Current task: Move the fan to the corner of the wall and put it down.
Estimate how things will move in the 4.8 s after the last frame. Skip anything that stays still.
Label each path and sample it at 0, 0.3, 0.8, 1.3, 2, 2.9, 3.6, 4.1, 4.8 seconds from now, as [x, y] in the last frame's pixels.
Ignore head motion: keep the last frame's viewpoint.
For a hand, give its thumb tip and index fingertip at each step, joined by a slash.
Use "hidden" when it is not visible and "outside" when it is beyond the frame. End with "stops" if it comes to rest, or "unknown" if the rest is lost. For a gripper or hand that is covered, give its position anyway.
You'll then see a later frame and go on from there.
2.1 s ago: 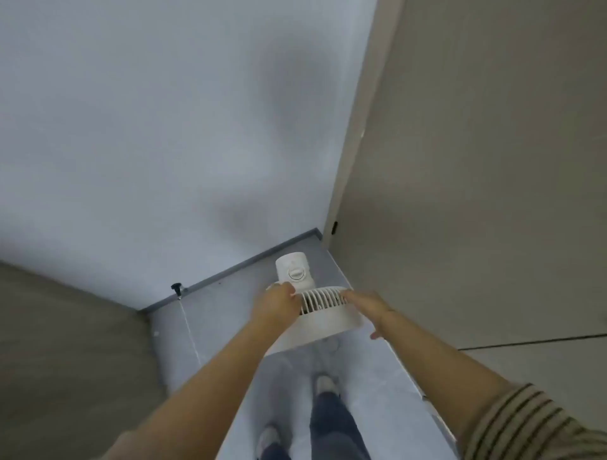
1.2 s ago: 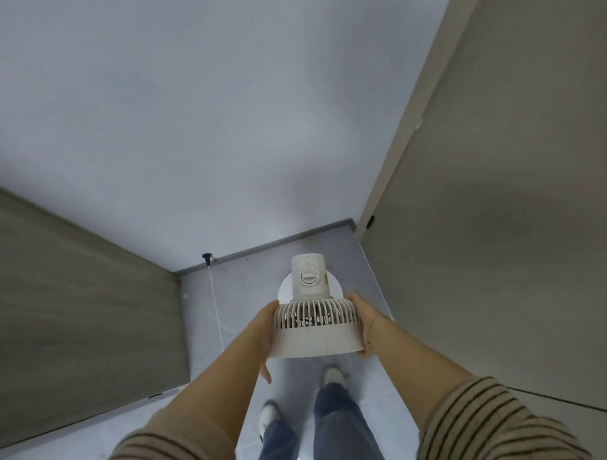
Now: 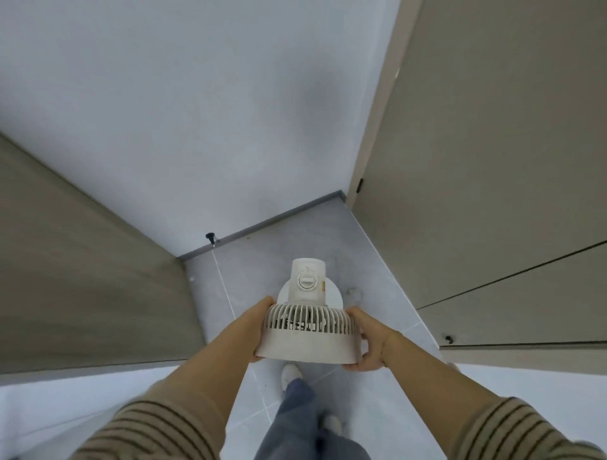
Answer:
white pedestal fan: [309, 309] [296, 344] [287, 390] [285, 423] outside outside outside hidden hidden
left hand: [284, 309]/[285, 323] [265, 323]/[262, 341] [271, 357]/[242, 338] [268, 399]/[224, 375] outside/[143, 431] outside outside unknown
right hand: [336, 318]/[342, 334] [348, 331]/[353, 337] [309, 354]/[323, 374] [308, 390]/[312, 407] outside outside outside outside unknown

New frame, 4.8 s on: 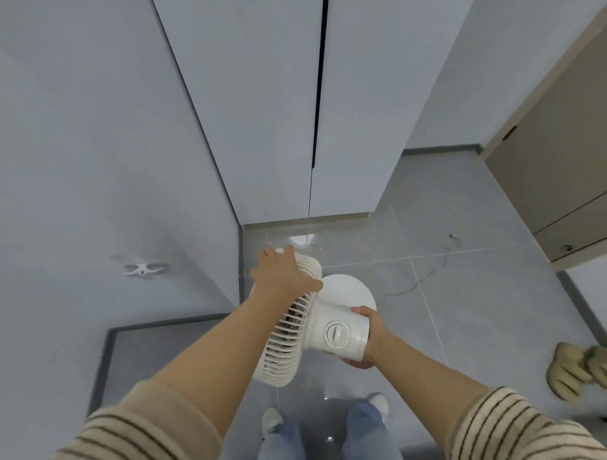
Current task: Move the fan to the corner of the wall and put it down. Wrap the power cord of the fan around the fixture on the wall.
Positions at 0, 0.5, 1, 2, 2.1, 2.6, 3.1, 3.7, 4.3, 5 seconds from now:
white pedestal fan: [313, 322] [258, 368] [197, 386] [117, 393] [116, 390] [135, 379] [125, 411] [115, 403] [116, 402] [50, 401]
white power cord with plug: [422, 280] [422, 280] [422, 280] [422, 280] [422, 280] [422, 280] [422, 280] [267, 376] [245, 351] [217, 342]
left hand: [318, 284]/[289, 254] [257, 330]/[226, 300] [183, 350]/[160, 320] [91, 351]/[67, 336] [93, 346]/[68, 335] [94, 343]/[77, 331] [152, 395]/[137, 362] [151, 383]/[135, 358] [149, 380]/[135, 354] [82, 381]/[72, 361]
right hand: [343, 312]/[342, 326] [285, 353]/[290, 368] [222, 366]/[227, 376] [142, 368]/[147, 379] [140, 369]/[144, 379] [170, 359]/[175, 362] [191, 388]/[185, 386] [195, 397]/[193, 402] [225, 385]/[231, 392] [201, 380]/[214, 391]

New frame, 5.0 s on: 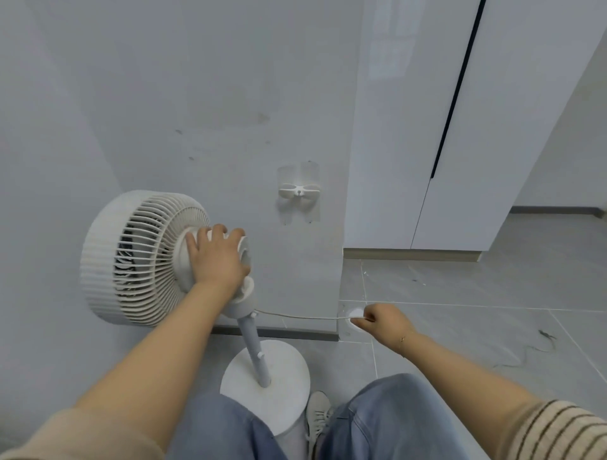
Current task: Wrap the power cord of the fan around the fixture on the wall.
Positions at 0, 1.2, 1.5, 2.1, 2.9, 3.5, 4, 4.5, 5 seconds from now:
white pedestal fan: [201, 280] [174, 273] stops
white power cord with plug: [341, 318] [357, 309] [354, 333] [367, 279] [368, 270] [367, 314] [325, 289] [315, 295] [317, 317]
left hand: [245, 257]/[242, 232] [281, 319]/[286, 329] [303, 322]/[310, 332] [336, 284]/[332, 291] [331, 263]/[322, 274] [357, 316]/[356, 331] [326, 258]/[332, 272] [310, 254]/[315, 269] [286, 311]/[291, 317]
right hand: [353, 316]/[377, 325] [397, 308]/[403, 321] [364, 291]/[359, 299] [385, 306]/[390, 316] [419, 290]/[414, 299] [389, 270]/[381, 271] [366, 312]/[358, 346] [365, 300]/[350, 302] [398, 293]/[391, 286]

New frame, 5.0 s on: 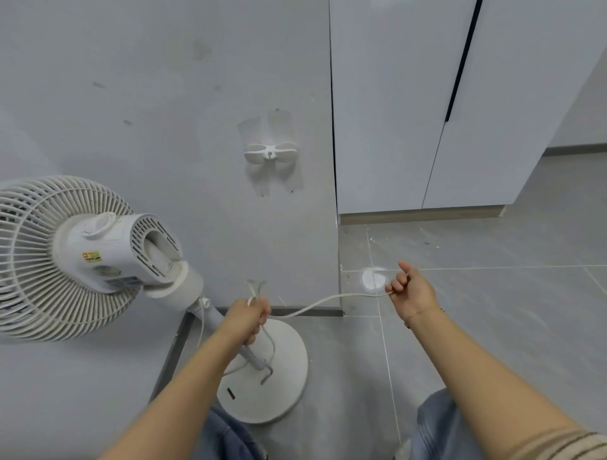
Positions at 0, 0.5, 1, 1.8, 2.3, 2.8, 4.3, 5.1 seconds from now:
white power cord with plug: [303, 309] [407, 315] [380, 277] [307, 283] [281, 217] [278, 215] [269, 209] [272, 210]
left hand: [264, 305]/[268, 314] [294, 275]/[296, 277] [319, 188]/[325, 193] [240, 160]/[242, 153] [258, 134]/[262, 128] [260, 140]/[263, 131] [263, 135]/[264, 126] [266, 134]/[263, 126]
right hand: [404, 272]/[395, 264] [414, 258]/[400, 263] [374, 206]/[368, 219] [280, 203]/[276, 224] [279, 177]/[269, 183] [275, 176]/[269, 176] [273, 164]/[266, 168] [274, 164]/[265, 167]

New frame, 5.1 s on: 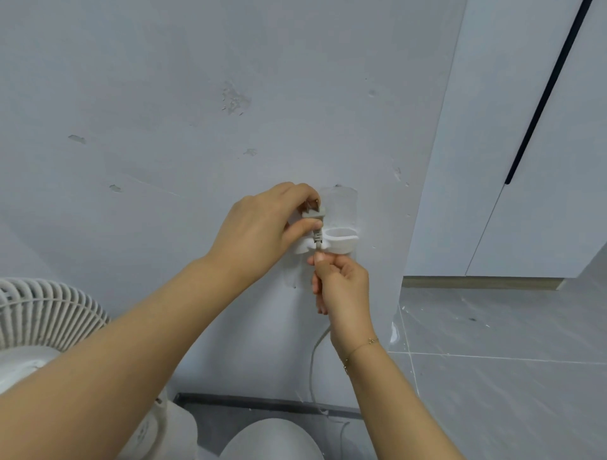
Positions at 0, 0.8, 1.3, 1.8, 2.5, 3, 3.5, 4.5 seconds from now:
white power cord with plug: [321, 337] [311, 325] [302, 332] [309, 333] [314, 336] [323, 332] [319, 333] [319, 321]
left hand: [319, 220]/[313, 207] [319, 222]/[315, 209] [323, 243]/[325, 217] [318, 234]/[319, 219] [320, 235]/[318, 216] [322, 246]/[325, 215] [318, 250]/[325, 219] [312, 230]/[320, 219]

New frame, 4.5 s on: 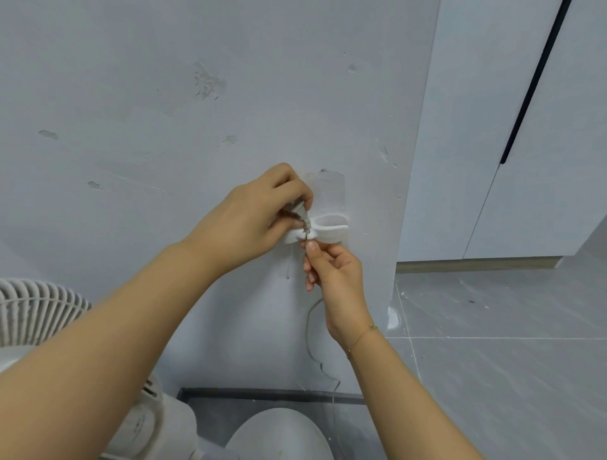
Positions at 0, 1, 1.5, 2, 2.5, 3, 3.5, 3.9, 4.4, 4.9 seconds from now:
white power cord with plug: [311, 311] [306, 322] [309, 323] [307, 317] [348, 350] [300, 330] [398, 313] [395, 310] [407, 314] [376, 327]
left hand: [300, 218]/[307, 206] [296, 224]/[294, 210] [313, 218]/[302, 205] [265, 206]/[270, 192] [207, 267]/[226, 261] [211, 272]/[233, 267] [233, 277]/[265, 272] [250, 281]/[278, 276] [232, 279]/[267, 276] [223, 278]/[250, 270]
right hand: [309, 241]/[299, 240] [307, 242]/[298, 247] [315, 256]/[312, 292] [303, 294]/[294, 311] [274, 267]/[286, 290] [274, 216]/[265, 218] [286, 194]/[307, 177] [328, 175]/[338, 185] [357, 190]/[368, 206] [351, 249]/[352, 271]

